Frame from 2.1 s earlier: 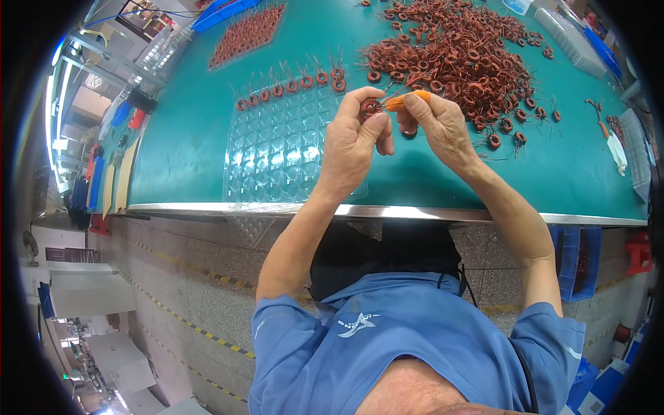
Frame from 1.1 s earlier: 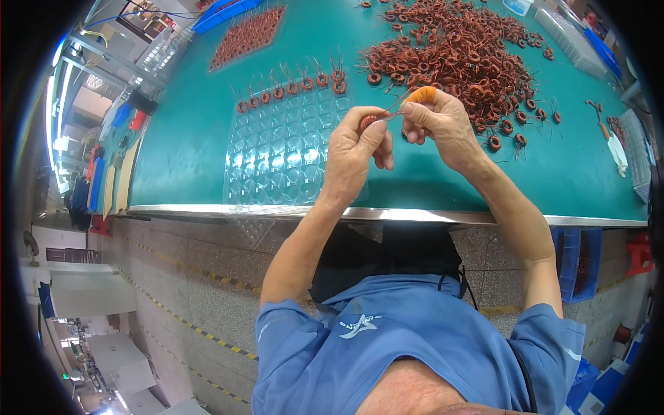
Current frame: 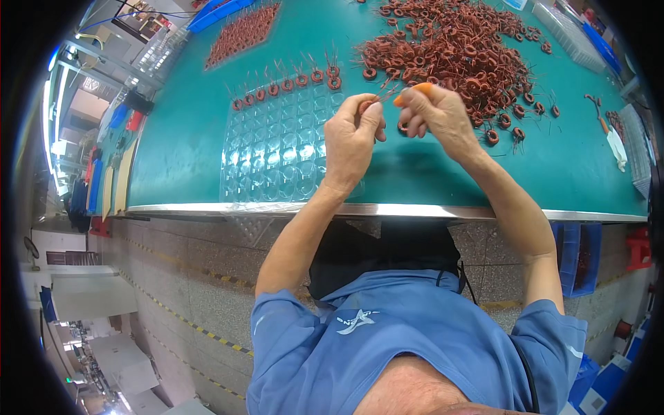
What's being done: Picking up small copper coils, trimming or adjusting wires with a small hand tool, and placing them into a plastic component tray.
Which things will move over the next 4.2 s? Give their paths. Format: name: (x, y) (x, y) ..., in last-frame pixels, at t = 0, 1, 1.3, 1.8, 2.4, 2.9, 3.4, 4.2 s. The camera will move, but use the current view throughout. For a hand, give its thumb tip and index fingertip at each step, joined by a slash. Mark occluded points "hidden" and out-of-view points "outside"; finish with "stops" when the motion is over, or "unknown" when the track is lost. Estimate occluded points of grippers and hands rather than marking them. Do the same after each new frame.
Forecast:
small copper wire ring coil: (366, 107) (381, 114) (378, 119) (343, 100) (317, 88) stops
small copper wire ring coil: (404, 128) (404, 128) (403, 127) (402, 126) (402, 124) (396, 112) (399, 123) (375, 122)
left hand: (375, 103)/(378, 102) (382, 115)/(387, 106) (385, 119)/(387, 115) (299, 90)/(301, 88) (315, 80)/(308, 77) (401, 232)/(434, 190) outside (380, 119)/(388, 119)
right hand: (406, 90)/(401, 101) (401, 101)/(399, 111) (399, 104)/(388, 104) (402, 129)/(403, 111) (398, 134)/(400, 121) (398, 122)/(398, 109) (395, 131)/(396, 119) (391, 127)/(383, 102)

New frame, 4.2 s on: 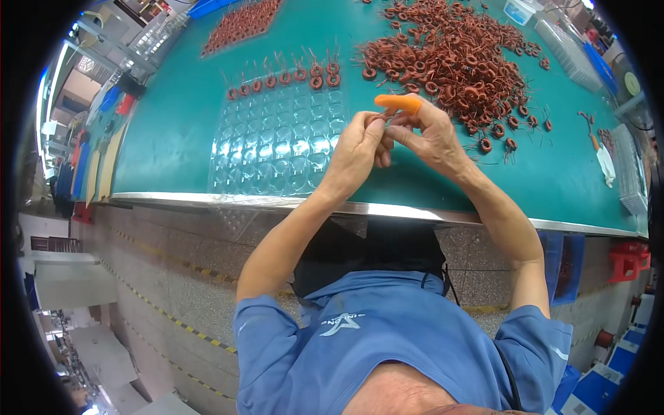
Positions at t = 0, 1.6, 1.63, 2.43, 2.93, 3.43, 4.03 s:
small copper wire ring coil: (375, 121) hidden hidden (354, 119) (372, 125) (367, 128) (357, 111)
left hand: (379, 119)/(387, 120) (382, 117)/(385, 117) (381, 115)/(384, 118) (366, 118)/(363, 108) (385, 123)/(389, 123) (377, 127)/(385, 121) (365, 105)/(375, 109)
right hand: (390, 128)/(384, 102) (401, 116)/(405, 111) (402, 119)/(404, 112) (409, 95)/(394, 118) (409, 95)/(399, 109) (399, 115)/(402, 111) (421, 89)/(408, 100)

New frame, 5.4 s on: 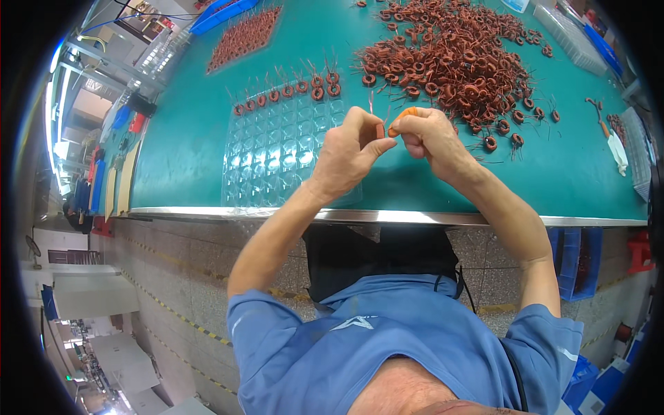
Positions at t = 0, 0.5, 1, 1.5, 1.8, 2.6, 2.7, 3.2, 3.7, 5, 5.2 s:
small copper wire ring coil: (380, 131) (371, 125) (350, 123) (310, 106) (287, 98) (299, 96) stops
small copper wire ring coil: hidden hidden hidden hidden hidden (435, 131) (435, 131) (435, 131) (435, 131) (401, 107) (395, 119)
left hand: (390, 144)/(378, 133) (376, 120)/(384, 113) (363, 117)/(368, 113) (366, 126)/(371, 127) (288, 92)/(288, 90) (303, 90)/(297, 79) (341, 92)/(339, 91) (428, 191)/(413, 148) (432, 202)/(415, 156) (401, 103)/(401, 101) (392, 112)/(398, 112)
right hand: (396, 122)/(398, 131) (389, 110)/(385, 120) (397, 99)/(391, 102) (396, 103)/(382, 118) (400, 102)/(387, 112) (448, 68)/(433, 67) (477, 57)/(464, 51) (452, 69)/(439, 65) (458, 67)/(446, 62) (424, 84)/(425, 62) (412, 91)/(405, 81)

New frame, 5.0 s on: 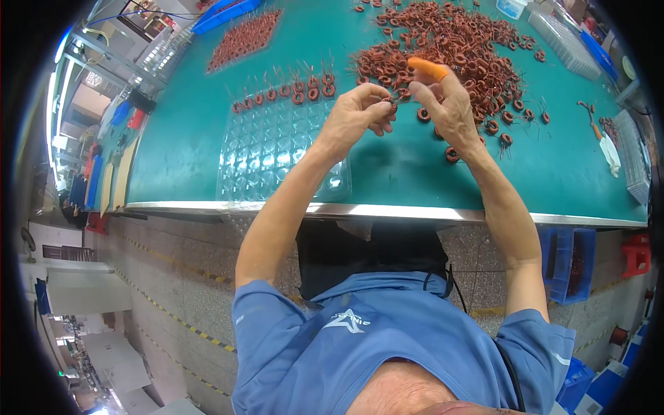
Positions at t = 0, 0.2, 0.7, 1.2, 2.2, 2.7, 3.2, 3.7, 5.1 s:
small copper wire ring coil: (390, 106) (384, 116) hidden hidden (369, 106) (370, 115) (364, 110) (360, 115) (356, 118)
left hand: (390, 102)/(391, 101) (382, 110)/(387, 111) (403, 117)/(409, 121) (393, 95)/(398, 109) (377, 109)/(377, 96) (381, 120)/(382, 108) (375, 113)/(379, 107) (372, 119)/(373, 108) (371, 119)/(375, 118)
right hand: (413, 84)/(415, 63) (401, 90)/(395, 81) (415, 89)/(405, 92) (407, 101)/(408, 97) (395, 98)/(385, 109) (403, 89)/(389, 91) (404, 92)/(390, 97) (403, 91)/(388, 105) (406, 86)/(404, 88)

